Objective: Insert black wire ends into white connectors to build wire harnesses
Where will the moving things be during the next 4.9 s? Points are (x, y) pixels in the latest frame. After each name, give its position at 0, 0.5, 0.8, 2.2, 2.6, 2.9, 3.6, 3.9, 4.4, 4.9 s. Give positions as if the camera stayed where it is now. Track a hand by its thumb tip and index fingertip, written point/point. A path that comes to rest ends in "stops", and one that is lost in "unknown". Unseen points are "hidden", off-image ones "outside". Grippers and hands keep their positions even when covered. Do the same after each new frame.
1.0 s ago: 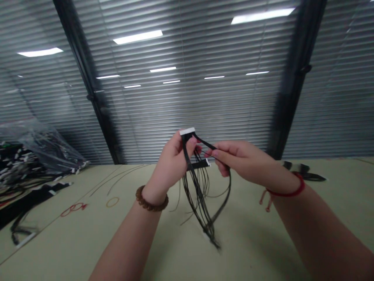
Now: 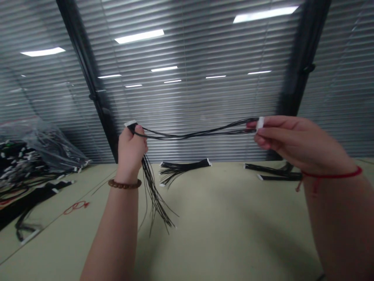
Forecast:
black wire harness with white connectors: (136, 131) (198, 144) (217, 150) (285, 117) (278, 121) (261, 125) (272, 116) (267, 122) (256, 126) (250, 131)
left hand: (144, 124)/(142, 133) (205, 145)/(203, 158) (222, 152)/(218, 166) (200, 201)/(200, 206) (209, 193)/(208, 192) (204, 183)/(209, 188) (184, 188)/(187, 192) (184, 191)/(184, 191) (192, 193)/(189, 196) (184, 177)/(182, 171)

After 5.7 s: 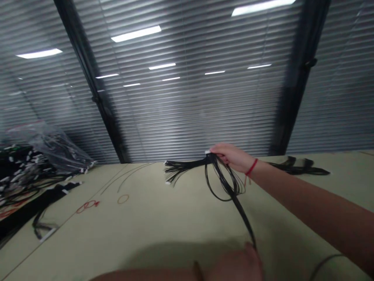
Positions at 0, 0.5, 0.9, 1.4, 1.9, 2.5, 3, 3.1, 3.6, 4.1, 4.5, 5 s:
black wire harness with white connectors: (214, 162) (217, 192) (219, 218) (214, 219) (218, 227) (211, 221) (209, 223) (208, 224) (206, 220) (204, 218) (204, 221) (199, 211)

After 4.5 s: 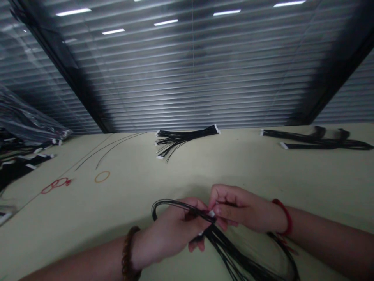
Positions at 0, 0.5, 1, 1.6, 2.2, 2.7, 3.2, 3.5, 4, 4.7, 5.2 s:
black wire harness with white connectors: (213, 233) (204, 213) (205, 221) (208, 227) (205, 223) (204, 222) (207, 226) (206, 227) (207, 228) (209, 229) (203, 215)
left hand: (214, 217)/(212, 222) (199, 200)/(196, 204) (205, 207)/(199, 210) (208, 213)/(200, 217) (205, 208)/(199, 213) (207, 208)/(198, 214) (211, 210)/(201, 219) (211, 212)/(201, 220) (211, 212)/(201, 221) (214, 207)/(207, 215) (202, 203)/(202, 187)

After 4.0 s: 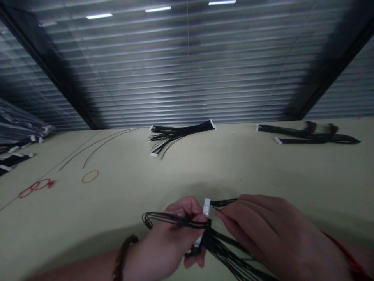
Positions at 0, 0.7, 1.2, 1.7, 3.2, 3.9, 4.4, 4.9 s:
black wire harness with white connectors: (210, 237) (214, 238) (205, 221) (204, 222) (204, 224) (205, 228) (205, 227) (202, 221)
left hand: (215, 218)/(203, 228) (219, 213)/(209, 221) (203, 207)/(202, 188) (202, 205)/(203, 189) (203, 206)/(204, 192) (205, 211)/(204, 196) (204, 205)/(206, 198) (198, 200)/(196, 187)
right hand: (232, 220)/(225, 227) (221, 219)/(217, 221) (250, 213)/(239, 205) (229, 227)/(219, 238) (264, 165)/(266, 176) (228, 208)/(234, 219) (230, 206)/(230, 213) unknown

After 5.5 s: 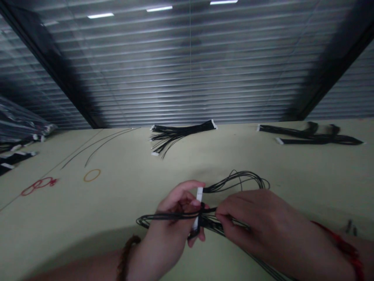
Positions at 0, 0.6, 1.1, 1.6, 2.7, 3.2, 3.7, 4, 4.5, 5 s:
black wire harness with white connectors: (205, 221) (206, 220) (205, 221) (204, 220) (209, 226) (207, 222) (207, 223) (207, 226) (209, 230) (210, 232)
left hand: (201, 197)/(203, 189) (203, 202)/(201, 189) (204, 206)/(201, 188) (203, 204)/(199, 185) (207, 203)/(208, 196) (203, 200)/(203, 191) (205, 203)/(203, 191) (207, 203)/(205, 192) (208, 206)/(210, 200) (209, 207)/(213, 200)

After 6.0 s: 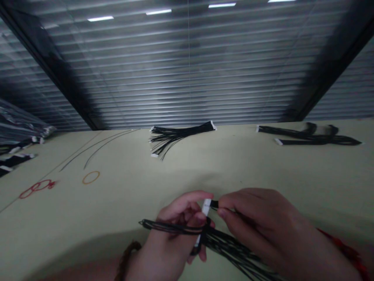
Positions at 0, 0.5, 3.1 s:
black wire harness with white connectors: (210, 237) (209, 238) (206, 229)
left hand: (209, 213)/(212, 204) (209, 212)/(212, 203) (206, 210)/(202, 194)

